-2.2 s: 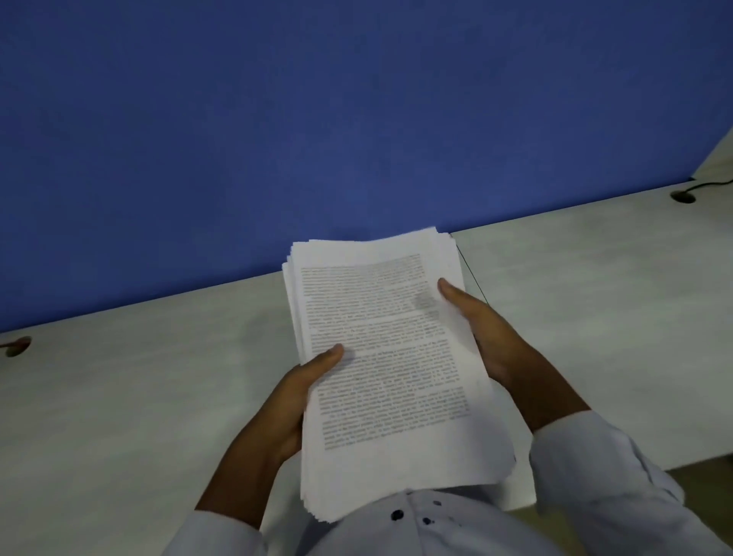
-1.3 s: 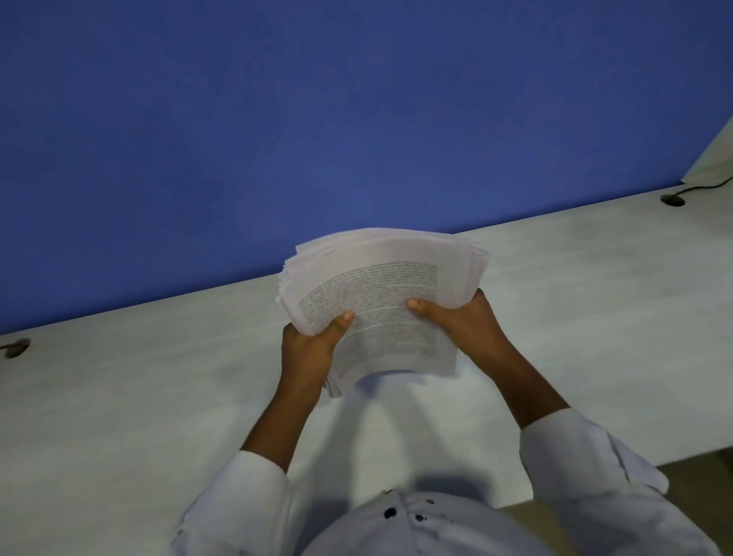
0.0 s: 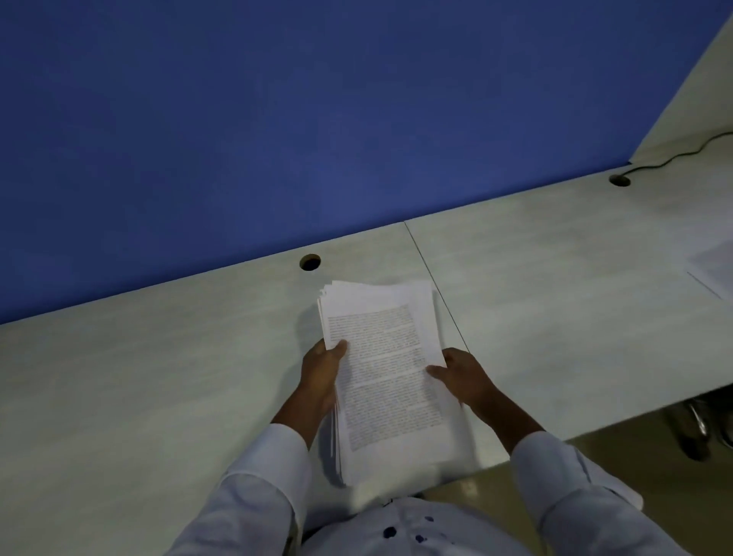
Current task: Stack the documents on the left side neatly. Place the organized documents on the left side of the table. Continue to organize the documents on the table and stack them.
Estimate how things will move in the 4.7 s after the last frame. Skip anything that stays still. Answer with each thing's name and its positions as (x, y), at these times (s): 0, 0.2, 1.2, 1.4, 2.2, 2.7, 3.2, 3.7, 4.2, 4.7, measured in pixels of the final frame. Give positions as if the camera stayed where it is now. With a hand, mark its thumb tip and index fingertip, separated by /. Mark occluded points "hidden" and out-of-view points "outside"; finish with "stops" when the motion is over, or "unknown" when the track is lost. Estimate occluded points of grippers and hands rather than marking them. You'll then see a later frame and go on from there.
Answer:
thick stack of printed papers: (385, 378) (404, 390) (384, 374) stops
single printed sheet: (716, 271) (716, 271) (716, 271) (716, 271) (688, 292) (607, 328) (579, 355) (564, 371) (527, 366) (435, 374)
left hand: (349, 344)/(349, 337) (354, 352)/(354, 352) (522, 348)/(529, 350) (574, 324)/(585, 327) (623, 343)/(626, 349) (631, 359)/(627, 361) (604, 395)/(597, 408) (600, 432)/(580, 437) (523, 403)/(518, 404) (417, 419)/(424, 432)
right hand: (428, 367)/(425, 361) (445, 374)/(438, 369) (623, 410)/(618, 409) (677, 367)/(674, 368) (710, 332)/(722, 317) (690, 344)/(690, 332) (650, 376)/(676, 356) (618, 414)/(638, 399) (577, 380)/(590, 368) (486, 361)/(487, 342)

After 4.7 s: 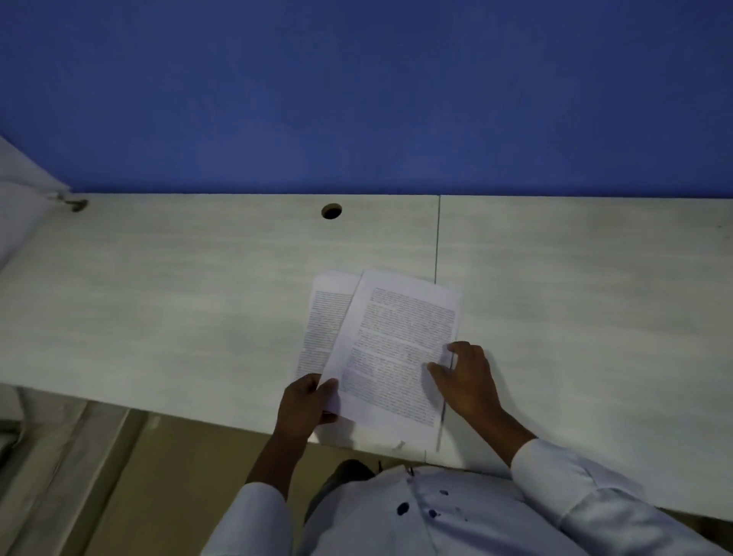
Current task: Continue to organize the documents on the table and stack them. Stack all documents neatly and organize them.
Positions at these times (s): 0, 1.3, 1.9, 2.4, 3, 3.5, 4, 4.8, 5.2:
thick stack of printed papers: (324, 332) (379, 412) (376, 387) (366, 334) (383, 169) (358, 244) (374, 294) (369, 305) (366, 300)
single printed sheet: (393, 355) (379, 412) (364, 390) hidden hidden hidden hidden hidden hidden
left hand: (334, 384)/(333, 398) (325, 419)/(329, 385) (321, 387)/(311, 392) (322, 311)/(331, 294) (301, 195)/(293, 158) (313, 244)/(314, 216) (334, 303)/(327, 276) (326, 295)/(306, 253) (307, 289)/(293, 254)
right hand: (430, 363)/(448, 346) (408, 442)/(406, 452) (386, 397)/(392, 384) (375, 322)/(385, 297) (456, 257)/(436, 244) (455, 259)/(433, 253) (381, 290)/(395, 266) (383, 304)/(428, 261) (380, 306)/(414, 276)

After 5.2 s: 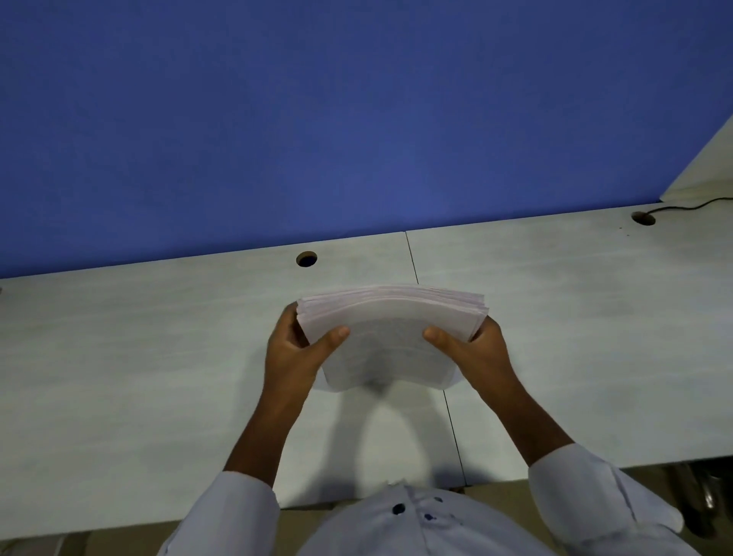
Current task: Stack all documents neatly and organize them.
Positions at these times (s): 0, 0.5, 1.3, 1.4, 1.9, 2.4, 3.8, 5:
thick stack of printed papers: (389, 332) (395, 339) (415, 337) (417, 336) (393, 346) (392, 344) (390, 340) (393, 391)
left hand: (349, 328)/(318, 299) (368, 336)/(338, 308) (423, 359)/(401, 292) (426, 339)/(390, 277) (361, 334)/(298, 280) (369, 355)/(330, 312) (368, 376)/(349, 352) (364, 416)/(373, 422)
right hand: (423, 330)/(439, 299) (424, 336)/(437, 313) (428, 348)/(440, 313) (433, 347)/(440, 312) (435, 346)/(452, 297) (418, 347)/(440, 309) (418, 366)/(434, 336) (420, 400)/(420, 400)

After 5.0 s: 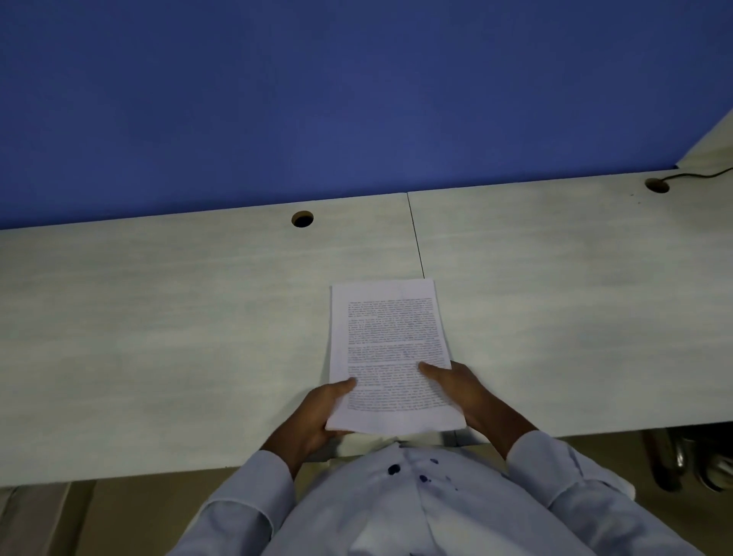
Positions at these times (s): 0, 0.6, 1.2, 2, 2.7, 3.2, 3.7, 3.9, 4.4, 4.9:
thick stack of printed papers: (389, 355) (375, 316) (397, 289) (400, 271) (397, 301) (390, 297) stops
left hand: (360, 379)/(368, 385) (349, 304)/(354, 295) (351, 261)/(304, 242) (379, 284)/(362, 274) (362, 296)/(364, 299) (370, 336)/(363, 335) (375, 275)/(360, 258) (390, 265)/(368, 242) (382, 277)/(367, 256) (381, 284)/(363, 265)
right hand: (416, 365)/(416, 365) (397, 310)/(403, 248) (439, 292)/(429, 280) (428, 285)/(435, 273) (419, 306)/(436, 293) (444, 344)/(461, 320) (406, 288)/(413, 261) (383, 259)/(387, 237) (399, 244)/(410, 223) (410, 316)/(412, 291)

